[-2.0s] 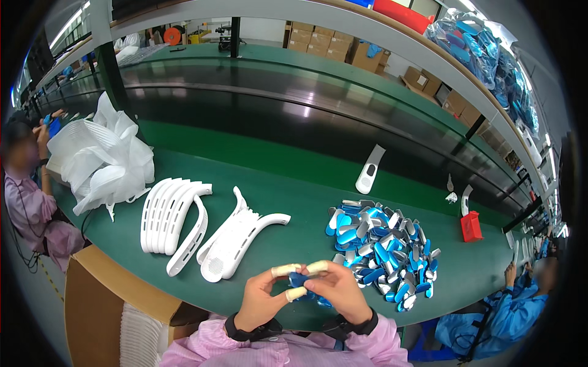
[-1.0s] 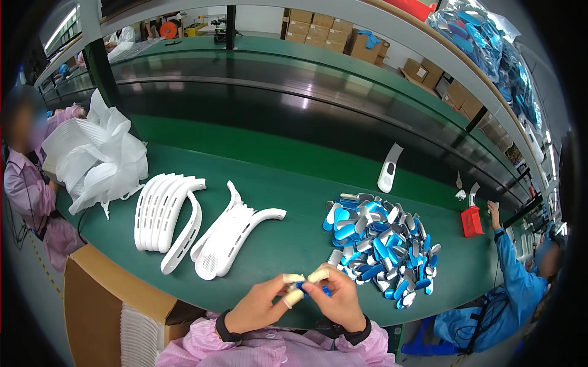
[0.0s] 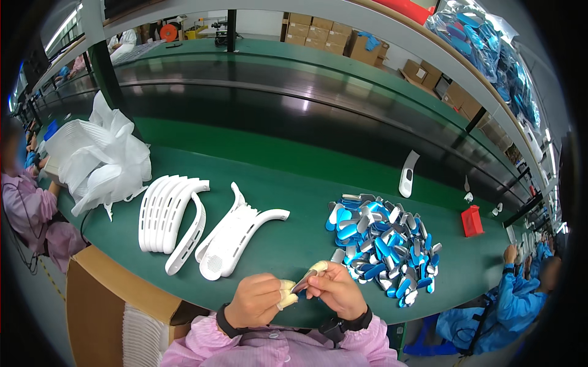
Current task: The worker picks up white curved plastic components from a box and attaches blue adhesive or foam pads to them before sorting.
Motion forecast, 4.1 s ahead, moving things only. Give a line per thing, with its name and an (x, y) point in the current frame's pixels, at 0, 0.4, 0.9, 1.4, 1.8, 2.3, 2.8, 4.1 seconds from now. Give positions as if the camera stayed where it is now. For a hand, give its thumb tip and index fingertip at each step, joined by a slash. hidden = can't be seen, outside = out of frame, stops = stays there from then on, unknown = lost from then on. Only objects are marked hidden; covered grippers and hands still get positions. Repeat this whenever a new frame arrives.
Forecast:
white curved plastic housing: (247, 232) (247, 232) (242, 231) (249, 227) (289, 262) (293, 266) (270, 244) (392, 166)
white curved plastic housing: (229, 239) (229, 239) (229, 239) (235, 232) (239, 246) stops
oval metal insert: (302, 282) (321, 273) (308, 263) (306, 266) (299, 277) (297, 276) (273, 253) (394, 166)
left hand: (288, 298)/(291, 290) (243, 254)/(243, 232) (229, 253)/(232, 232) (240, 257)/(236, 246) (272, 273)/(280, 262) (295, 291)/(288, 263) (272, 268)/(265, 241) (305, 304)/(311, 274)
right hand: (314, 278)/(311, 275) (327, 265)/(322, 264) (314, 260)/(314, 249) (310, 263)/(310, 251) (303, 274)/(302, 263) (301, 266)/(313, 244) (287, 284)/(282, 260) (307, 287)/(301, 283)

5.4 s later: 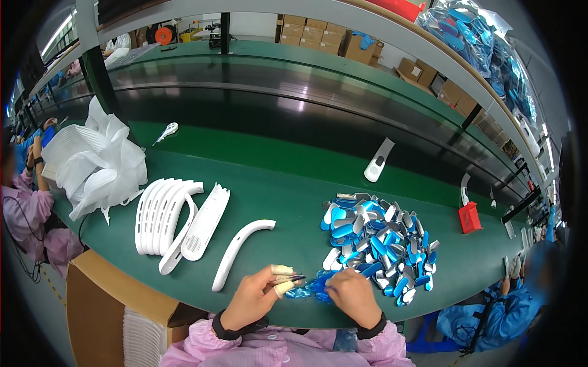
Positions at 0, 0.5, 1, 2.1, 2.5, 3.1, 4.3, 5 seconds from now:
white curved plastic housing: (233, 247) (233, 247) (233, 247) (289, 257) (288, 262) (283, 253) (339, 153) (339, 153)
white curved plastic housing: (206, 222) (206, 222) (206, 222) (206, 222) (206, 222) (206, 222) (251, 240) (245, 230)
oval metal insert: (290, 279) (300, 282) (308, 278) (286, 274) (284, 280) (279, 264) (340, 154) (340, 154)
left hand: (288, 285)/(293, 274) (290, 290)/(289, 288) (248, 265)/(250, 267) (281, 295)/(272, 247) (287, 292)/(281, 256) (280, 290)/(275, 245) (229, 264)/(231, 246) (232, 260)/(235, 243)
right hand: (331, 287)/(336, 280) (312, 275)/(307, 273) (317, 266)/(304, 270) (297, 267)/(290, 255) (298, 264)/(310, 241) (290, 296)/(288, 268) (336, 264)/(332, 261) (333, 253)/(336, 248)

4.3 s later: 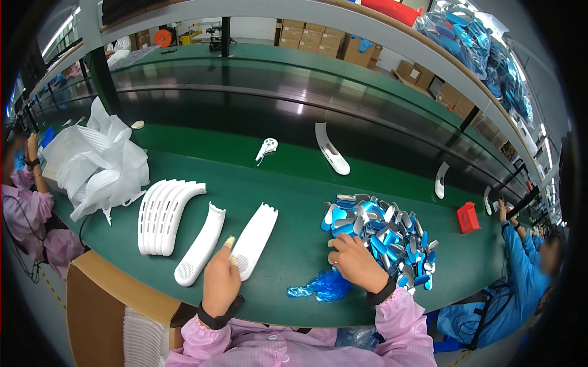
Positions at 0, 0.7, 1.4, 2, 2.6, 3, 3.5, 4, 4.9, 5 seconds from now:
white curved plastic housing: (254, 240) (248, 230) (227, 233) (227, 233) (227, 233) (227, 233) (228, 229) (253, 233) (288, 258) (289, 263)
oval metal insert: hidden (339, 246) (295, 273) (294, 281) (292, 277) (294, 275) (320, 256) (312, 262) (289, 270) (292, 277)
left hand: (231, 264)/(234, 247) (234, 261)/(237, 244) (295, 288)/(293, 260) (297, 295)/(304, 272) (295, 289)/(301, 276) (299, 289)/(296, 272) (227, 252)/(214, 233) (253, 269)/(239, 237) (288, 290)/(279, 249) (290, 293)/(282, 252)
right hand: (337, 264)/(333, 261) (334, 252)/(336, 247) (301, 279)/(306, 274) (300, 285)/(303, 280) (316, 289)/(321, 268) (308, 269)/(304, 265) (324, 259)/(318, 251) (316, 269)/(316, 258) (305, 257)/(326, 229) (301, 265)/(313, 236)

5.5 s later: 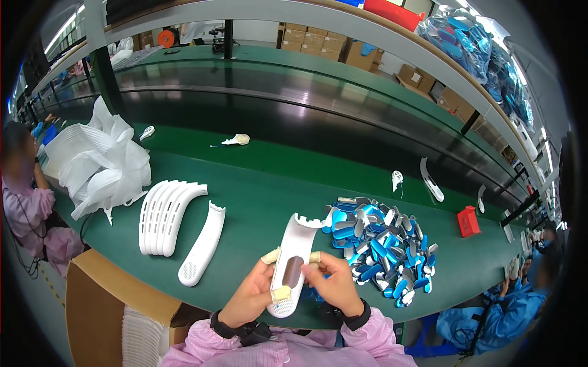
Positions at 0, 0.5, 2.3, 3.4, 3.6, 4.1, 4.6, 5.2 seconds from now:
white curved plastic housing: (293, 262) (275, 250) (452, 181) stops
white curved plastic housing: (204, 245) (204, 245) (204, 245) (204, 245) (204, 245) (204, 245) (264, 244) (281, 255)
oval metal insert: (292, 272) (277, 258) hidden hidden hidden hidden hidden hidden
oval metal insert: hidden hidden (305, 260) (297, 275) (301, 277) (304, 274) (302, 270) (285, 271)
left hand: (289, 292)/(286, 251) (276, 279)/(267, 239) (301, 285)/(297, 254) (288, 277)/(292, 269) (286, 277)/(292, 273) (265, 282)/(270, 274) (253, 280)/(246, 239) (271, 290)/(266, 242)
right hand: (313, 258)/(304, 259) (307, 261)/(310, 240) (305, 269)/(312, 265) (326, 293)/(328, 278) (310, 285)/(310, 270) (314, 265)/(302, 262) (314, 259)/(305, 249) (292, 267)/(287, 249)

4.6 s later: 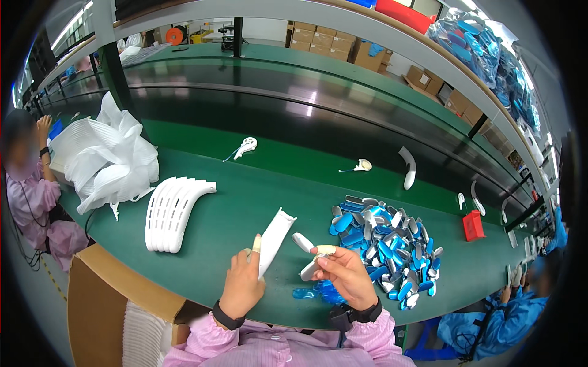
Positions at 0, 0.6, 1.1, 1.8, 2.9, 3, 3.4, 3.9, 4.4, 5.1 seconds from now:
white curved plastic housing: (272, 243) (291, 254) (293, 255) (295, 253) (327, 178) (357, 160) (424, 166) stops
white curved plastic housing: (185, 211) (185, 211) (185, 211) (185, 211) (185, 211) (186, 207) (240, 225) (260, 239) stops
stack of white curved housings: (167, 214) (167, 214) (167, 214) (167, 214) (167, 214) (169, 206) (225, 220) (237, 234) stops
oval metal insert: (311, 269) (296, 270) (293, 267) (291, 262) (329, 178) (357, 158) (367, 159) (387, 162) (424, 166) (424, 166)
oval metal insert: (303, 242) (303, 242) (303, 242) (303, 242) (303, 242) (303, 242) (302, 240) (299, 260) (307, 279) (301, 277)
left hand: (258, 279)/(253, 238) (278, 289)/(273, 241) (288, 293)/(270, 239) (279, 280)/(275, 244) (183, 233)/(153, 217) (181, 235)/(151, 216) (231, 258)/(206, 231) (299, 290)/(293, 260) (304, 295)/(307, 273) (296, 286)/(298, 271)
right hand: (321, 259)/(312, 249) (299, 266)/(294, 248) (296, 265)/(296, 247) (301, 266)/(294, 252) (339, 201)/(337, 199) (356, 185)/(355, 184) (304, 239)/(309, 234) (302, 265)/(306, 264) (307, 286)/(309, 281) (330, 291)/(335, 275)

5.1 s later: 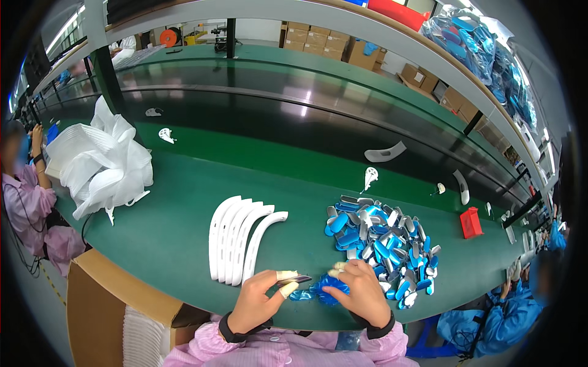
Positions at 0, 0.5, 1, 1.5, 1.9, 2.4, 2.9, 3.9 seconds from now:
white curved plastic housing: (255, 241) (255, 241) (255, 241) (255, 241) (255, 241) (255, 241) (255, 241) (272, 233)
oval metal insert: (296, 280) (303, 284) (303, 290) (302, 288) (302, 286) (320, 276) (308, 286) (314, 270)
left hand: (292, 288)/(294, 273) (293, 291)/(297, 282) (294, 294)/(299, 286) (293, 293)/(298, 284) (293, 287)/(298, 280) (291, 278)/(297, 268) (292, 297)/(292, 295) (270, 273)/(276, 264)
right hand: (327, 292)/(331, 276) (306, 290)/(305, 282) (306, 294)/(303, 288) (304, 294)/(306, 288) (306, 293)/(302, 286) (329, 276)/(328, 271) (322, 277)/(315, 279) (324, 266)/(318, 249)

